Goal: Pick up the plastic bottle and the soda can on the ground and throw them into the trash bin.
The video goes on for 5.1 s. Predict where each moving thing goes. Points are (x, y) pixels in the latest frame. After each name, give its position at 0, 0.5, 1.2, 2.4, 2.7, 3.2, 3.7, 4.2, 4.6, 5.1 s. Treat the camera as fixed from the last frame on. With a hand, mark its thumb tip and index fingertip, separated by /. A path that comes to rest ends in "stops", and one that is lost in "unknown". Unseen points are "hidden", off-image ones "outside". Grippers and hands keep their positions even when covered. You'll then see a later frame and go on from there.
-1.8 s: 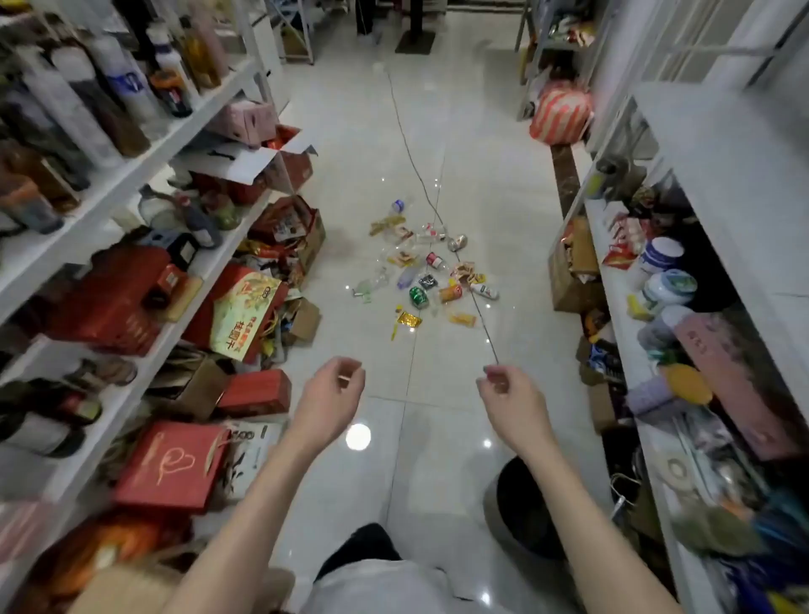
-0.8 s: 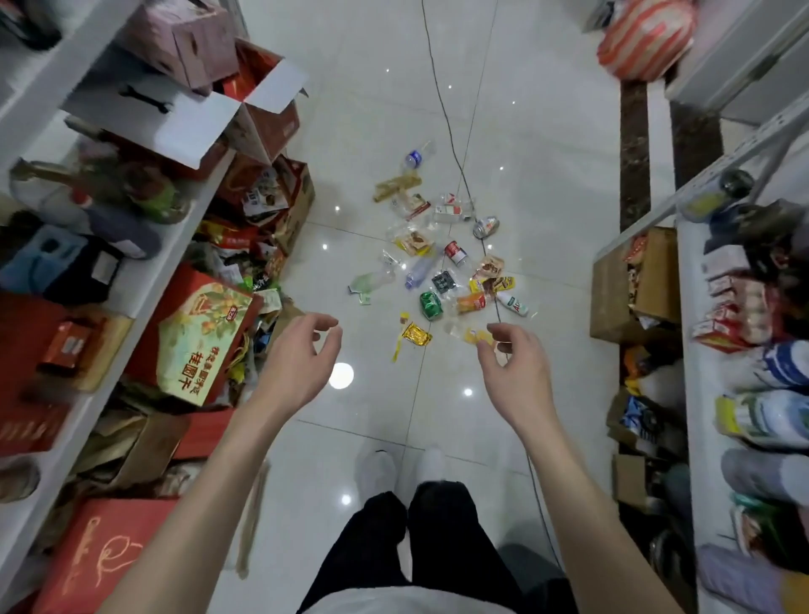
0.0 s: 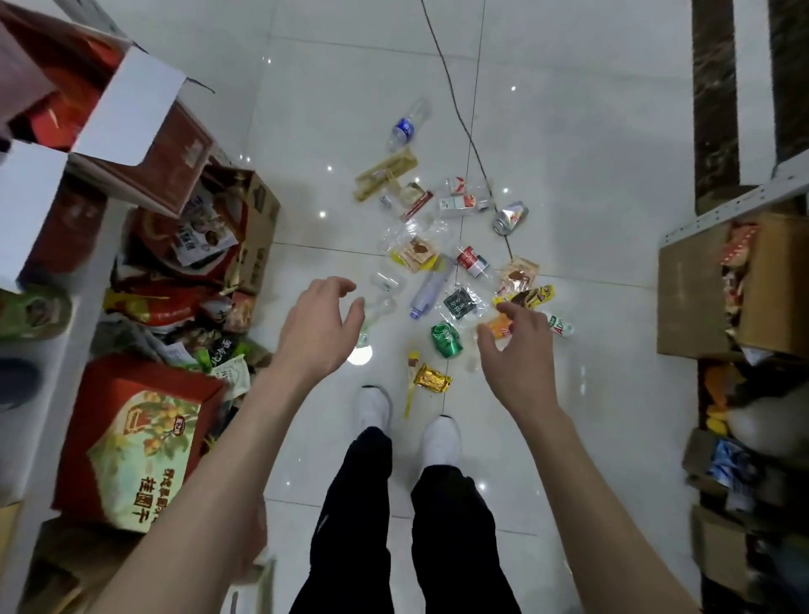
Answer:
clear plastic bottle: (375, 311) (375, 311) (379, 314) hidden hidden hidden outside outside outside outside
crushed green soda can: (446, 339) (446, 339) (439, 337) hidden hidden hidden outside outside outside outside
left hand: (359, 297)/(351, 286) (377, 302)/(370, 291) (374, 327)/(372, 305) unknown
right hand: (483, 326)/(497, 306) (442, 324)/(452, 314) (430, 346)/(443, 326) unknown

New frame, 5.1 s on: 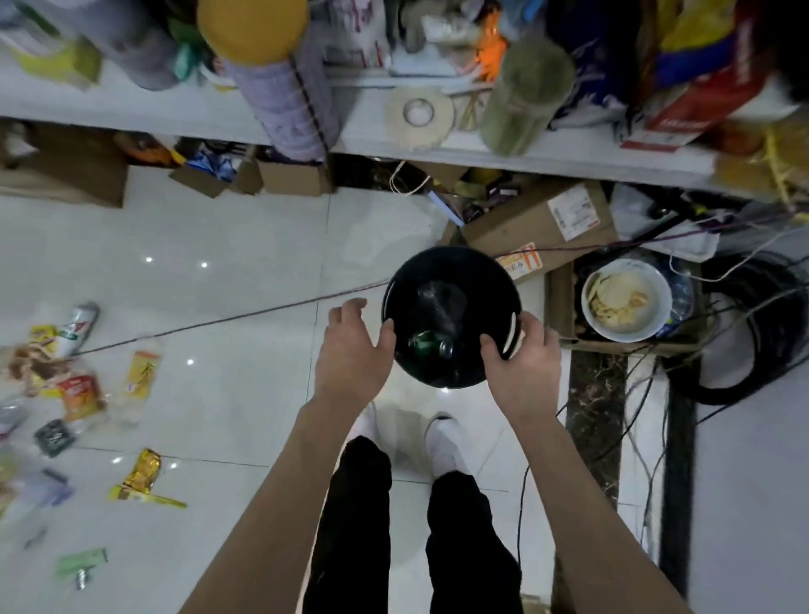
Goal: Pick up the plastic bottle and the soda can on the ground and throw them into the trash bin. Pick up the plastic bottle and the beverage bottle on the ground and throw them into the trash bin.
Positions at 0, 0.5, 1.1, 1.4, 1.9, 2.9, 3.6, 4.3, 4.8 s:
pale purple plastic bottle: (40, 487) (40, 487) (40, 487) (40, 487) (40, 487) (40, 487) outside outside outside
orange-label beverage bottle: (81, 398) (81, 398) (81, 398) (81, 398) (81, 398) (81, 398) (60, 417) outside outside
left hand: (389, 319)/(363, 300) outside unknown
right hand: (484, 338)/(521, 318) (290, 392)/(388, 216) unknown

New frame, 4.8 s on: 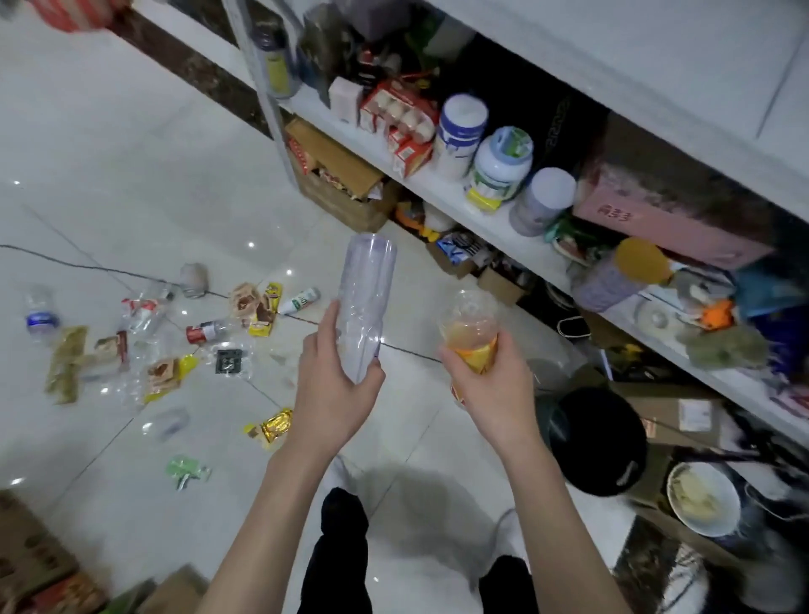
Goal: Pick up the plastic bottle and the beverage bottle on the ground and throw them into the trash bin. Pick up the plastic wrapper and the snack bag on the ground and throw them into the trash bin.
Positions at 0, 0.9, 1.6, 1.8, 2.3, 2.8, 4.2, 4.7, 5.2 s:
pale purple plastic bottle: (364, 304) (603, 416) (586, 423) (586, 423) hidden hidden hidden hidden hidden
orange-label beverage bottle: (470, 338) (643, 465) (562, 445) stops
small clear plastic wrapper: (279, 360) (279, 360) (279, 360) (279, 360) (279, 360) (279, 360) (284, 357) (285, 354) (293, 349)
clear snack bag with yellow label: (317, 354) (317, 354) (317, 354) (317, 354) (317, 354) (317, 354) (319, 361) (320, 360) (335, 356)
left hand: (379, 360)/(335, 299) (638, 456)/(617, 421) (599, 434)/(583, 414) (576, 421)/(560, 402) (423, 399)/(407, 385) (250, 397)/(236, 389) (276, 367)/(274, 354) (283, 354)/(273, 349) (294, 348)/(287, 337)
right hand: (438, 349)/(465, 330) (673, 455)/(677, 458) (635, 447)/(648, 443) (615, 432)/(630, 423) (480, 391)/(496, 372) (324, 379)/(336, 352) (314, 371)/(315, 353) (318, 356)/(321, 353) (331, 352)/(336, 350)

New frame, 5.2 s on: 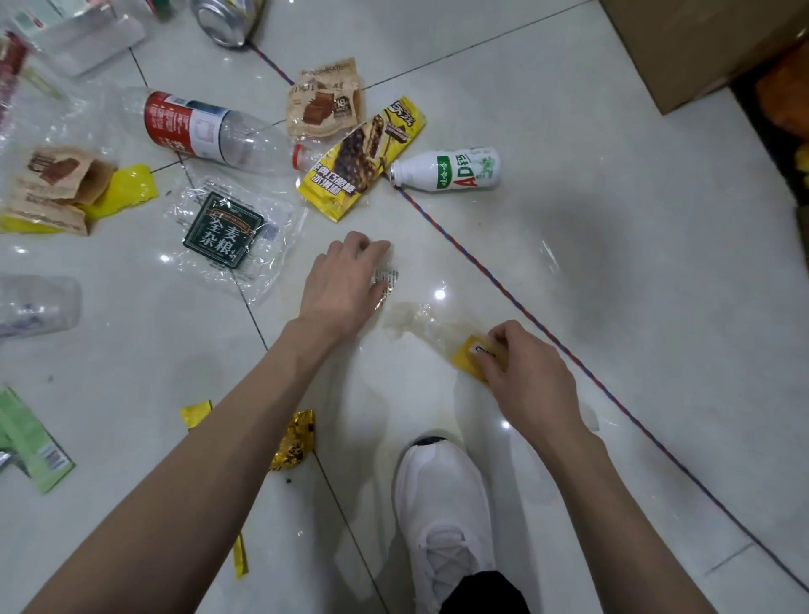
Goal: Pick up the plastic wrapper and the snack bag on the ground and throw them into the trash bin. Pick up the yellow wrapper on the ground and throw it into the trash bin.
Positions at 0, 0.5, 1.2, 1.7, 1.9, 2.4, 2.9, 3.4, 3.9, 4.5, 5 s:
small clear plastic wrapper: (383, 281) (356, 289) hidden hidden hidden hidden hidden hidden hidden hidden hidden
clear snack bag with yellow label: (479, 356) (498, 347) hidden hidden hidden outside outside outside outside outside hidden
left hand: (385, 280)/(382, 245) (361, 284)/(348, 270) unknown
right hand: (480, 344)/(491, 342) (499, 333)/(512, 331) unknown

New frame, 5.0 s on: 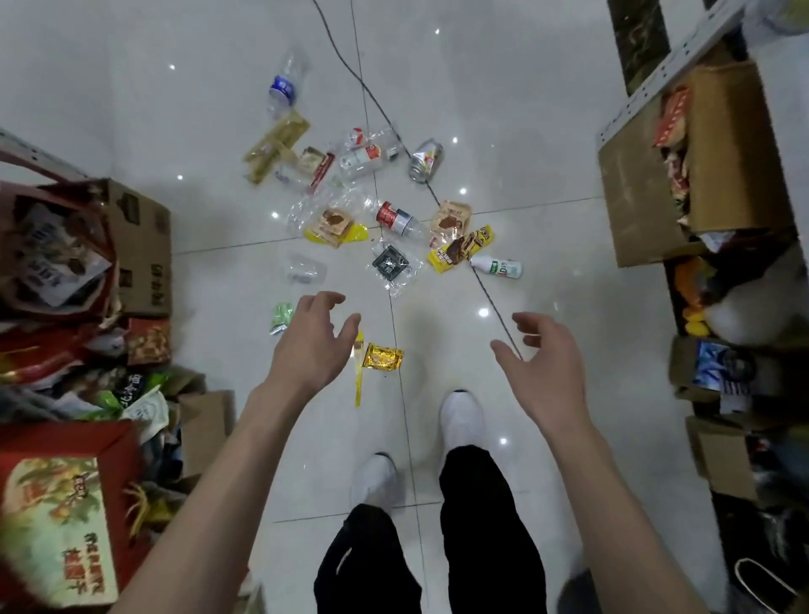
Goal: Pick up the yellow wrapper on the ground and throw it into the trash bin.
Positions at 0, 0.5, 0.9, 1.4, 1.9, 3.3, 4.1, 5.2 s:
long thin yellow wrapper: (359, 370) (359, 370) (358, 366) (358, 341) (351, 334) (478, 584) outside outside
gold foil wrapper: (383, 357) (383, 357) (383, 357) (378, 357) (383, 346) outside outside hidden
left hand: (355, 315)/(341, 298) (342, 332)/(331, 322) (358, 343)/(346, 333) (359, 344)/(354, 333) (350, 339)/(350, 339) (542, 529)/(536, 520) outside outside
right hand: (495, 344)/(511, 318) (407, 338)/(410, 316) (390, 350)/(389, 332) (383, 365)/(383, 344) (387, 350)/(389, 347) outside outside outside

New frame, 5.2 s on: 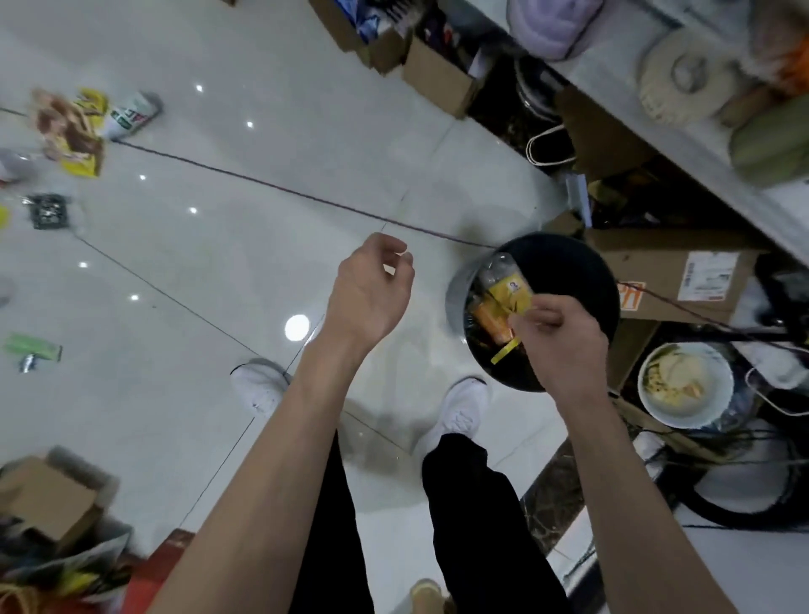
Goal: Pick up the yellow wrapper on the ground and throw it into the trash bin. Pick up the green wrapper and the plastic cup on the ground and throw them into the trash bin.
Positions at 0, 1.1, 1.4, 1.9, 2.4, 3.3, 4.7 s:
green wrapper: (33, 348) (33, 348) (33, 348) (33, 348) (33, 348) outside hidden

